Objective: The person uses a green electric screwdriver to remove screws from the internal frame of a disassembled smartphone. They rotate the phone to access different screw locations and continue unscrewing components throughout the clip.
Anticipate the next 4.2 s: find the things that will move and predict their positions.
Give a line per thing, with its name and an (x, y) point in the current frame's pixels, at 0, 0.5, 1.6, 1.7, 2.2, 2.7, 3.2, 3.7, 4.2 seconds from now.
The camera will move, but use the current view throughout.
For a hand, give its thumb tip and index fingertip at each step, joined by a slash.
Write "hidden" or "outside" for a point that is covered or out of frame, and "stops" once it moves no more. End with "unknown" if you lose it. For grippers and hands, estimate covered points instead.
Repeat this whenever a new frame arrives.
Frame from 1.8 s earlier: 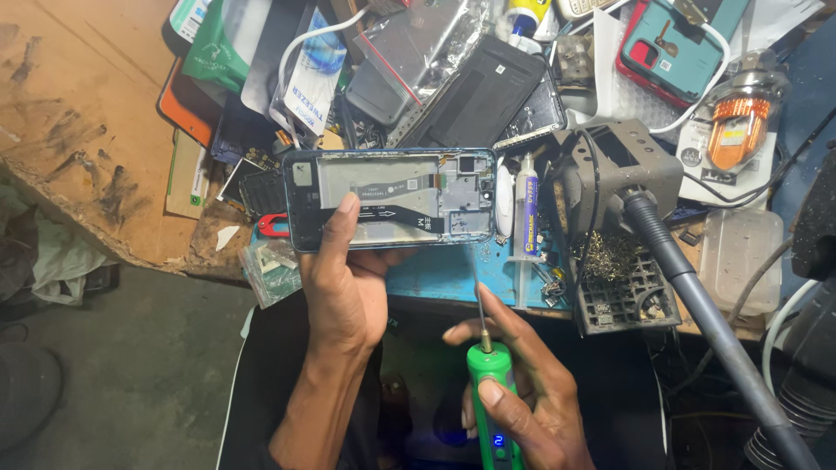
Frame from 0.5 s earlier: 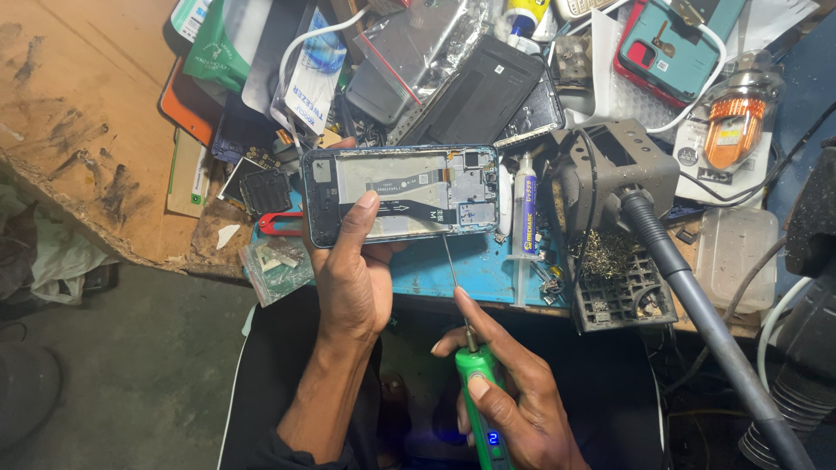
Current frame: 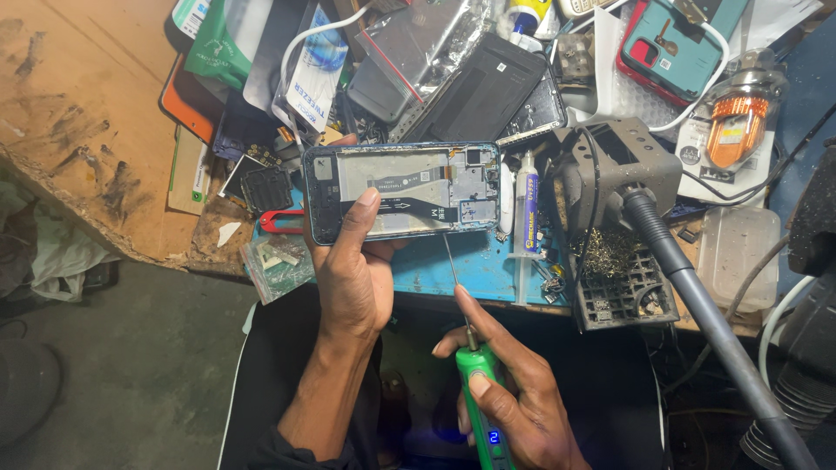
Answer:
disassembled smartphone frame: (401, 192) (403, 192) (455, 244) (455, 247) (416, 180) (400, 157) stops
green electric screwdriver: (482, 398) (485, 399) (502, 378) (504, 378) (500, 385) (481, 391) stops
left hand: (370, 197)/(348, 151) (371, 197)/(350, 150) (368, 264)/(363, 213) (391, 278)/(364, 235) (391, 225)/(371, 164) (385, 197)/(362, 123) stops
right hand: (475, 381)/(465, 295) (482, 380)/(465, 296) (500, 371)/(492, 283) (502, 367)/(494, 279) (496, 371)/(498, 276) (475, 389)/(461, 290) (475, 388)/(459, 290) (467, 390)/(451, 293) (471, 389)/(452, 295)

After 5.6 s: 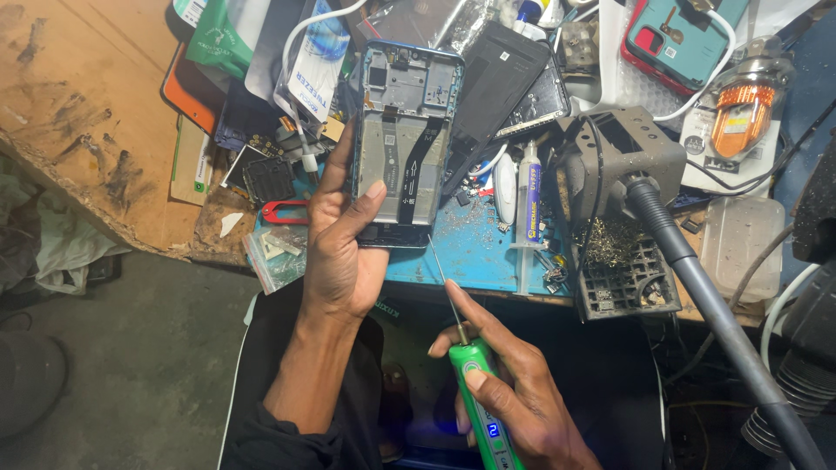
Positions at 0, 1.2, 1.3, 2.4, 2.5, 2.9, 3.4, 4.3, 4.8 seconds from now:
green electric screwdriver: (479, 394) (479, 395) (478, 395) (459, 391) (459, 391) (459, 392) (455, 395) stops
left hand: (384, 193)/(362, 125) (381, 190)/(362, 126) (381, 190)/(362, 125) (398, 198)/(387, 135) (398, 197)/(387, 136) (397, 197)/(389, 136) (373, 178)/(359, 120) (385, 185)/(370, 126) (386, 183)/(372, 126)
right hand: (470, 376)/(455, 287) (471, 376)/(455, 287) (471, 375)/(455, 286) (448, 377)/(433, 285) (448, 375)/(432, 287) (448, 376)/(430, 286) (445, 383)/(423, 291) stops

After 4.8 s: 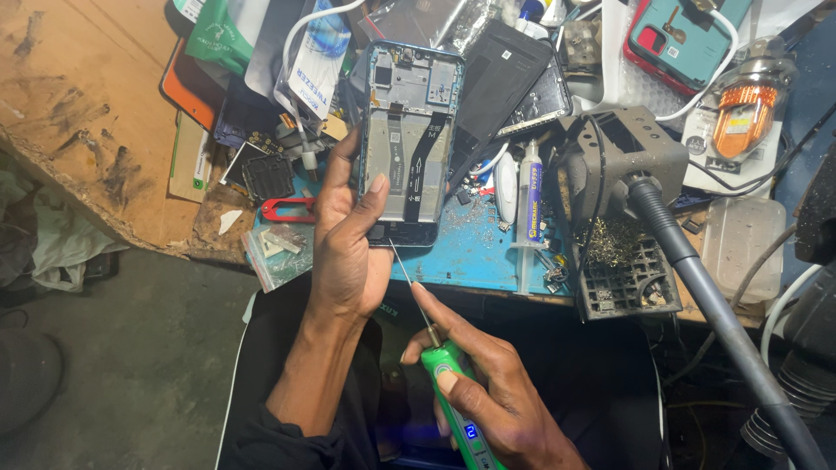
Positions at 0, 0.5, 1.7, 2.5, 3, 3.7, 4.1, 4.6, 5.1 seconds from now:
disassembled smartphone frame: (410, 145) (408, 155) (459, 200) (438, 187) (407, 165) (360, 158) (361, 159) stops
green electric screwdriver: (453, 396) (468, 392) (472, 384) (487, 381) (477, 379) (473, 393) (468, 400) (458, 404) (457, 403)
left hand: (387, 180)/(374, 122) (379, 182)/(389, 153) (421, 226)/(441, 221) (363, 174)/(381, 208) (367, 176)/(375, 130) (303, 167)/(371, 112) (306, 163)/(374, 112) (308, 165)/(372, 110) (316, 165)/(383, 111)
right hand: (443, 385)/(419, 288) (459, 388)/(450, 283) (467, 371)/(455, 271) (486, 368)/(479, 271) (469, 361)/(465, 267) (464, 375)/(445, 287) (457, 384)/(435, 296) (448, 395)/(422, 305) (446, 395)/(420, 301)

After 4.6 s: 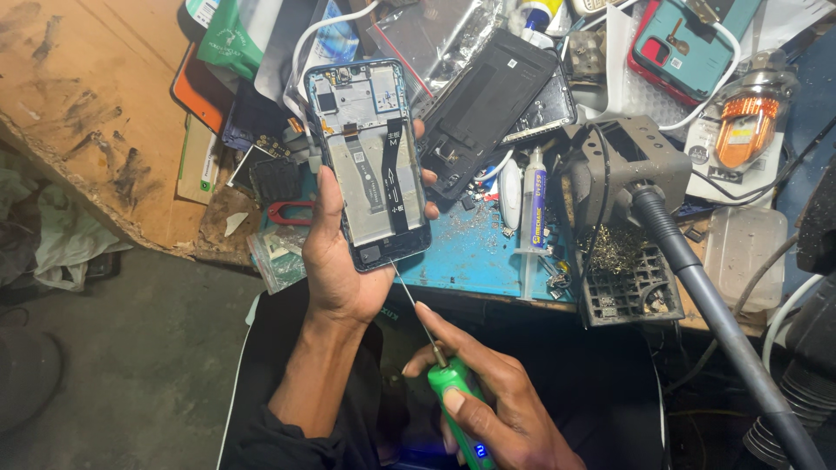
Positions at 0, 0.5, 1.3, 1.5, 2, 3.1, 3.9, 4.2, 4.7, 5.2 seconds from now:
green electric screwdriver: (460, 409) (459, 408) (449, 413) (448, 412) (450, 410) (446, 404) (441, 398) (440, 399) (435, 398) (432, 398)
right hand: (451, 399)/(425, 310) (449, 399)/(423, 306) (437, 403)/(414, 313) (432, 402)/(408, 311) (437, 403)/(416, 312) (436, 401)/(415, 315) (428, 402)/(414, 312) (427, 400)/(413, 310) (426, 409)/(409, 312) (425, 409)/(406, 311)

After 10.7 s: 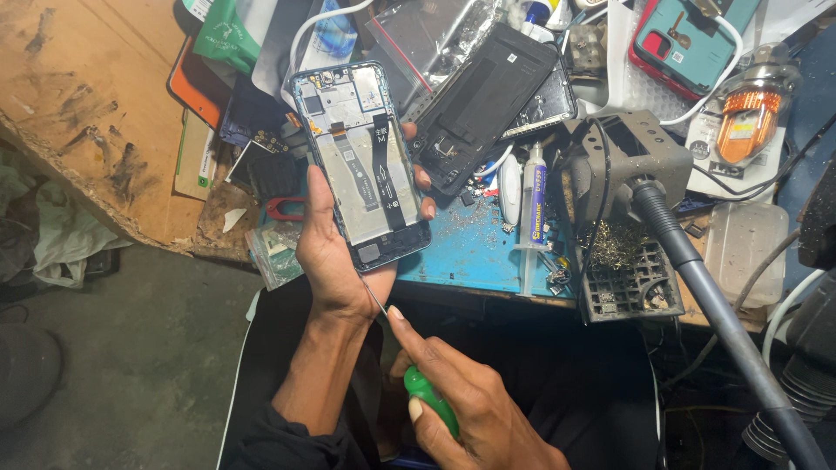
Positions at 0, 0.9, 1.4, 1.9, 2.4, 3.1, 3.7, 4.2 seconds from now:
disassembled smartphone frame: (359, 167) (362, 166) (360, 167) (361, 167) (360, 167) (371, 170) (430, 234) (425, 233)
green electric screwdriver: (427, 396) (430, 394) (433, 396) (443, 395) (449, 392) (468, 391) (478, 392) (476, 391)
left hand: (303, 166)/(369, 115) (305, 165)/(371, 116) (302, 168)/(367, 116) (305, 165)/(372, 116) (304, 168)/(372, 118) (318, 164)/(390, 117) (452, 247)/(465, 247) (444, 245)/(458, 249)
right hand: (430, 415)/(398, 314) (430, 415)/(403, 311) (432, 414)/(409, 311) (439, 412)/(421, 309) (441, 404)/(429, 305) (455, 386)/(454, 297) (469, 388)/(469, 291) (469, 381)/(464, 294)

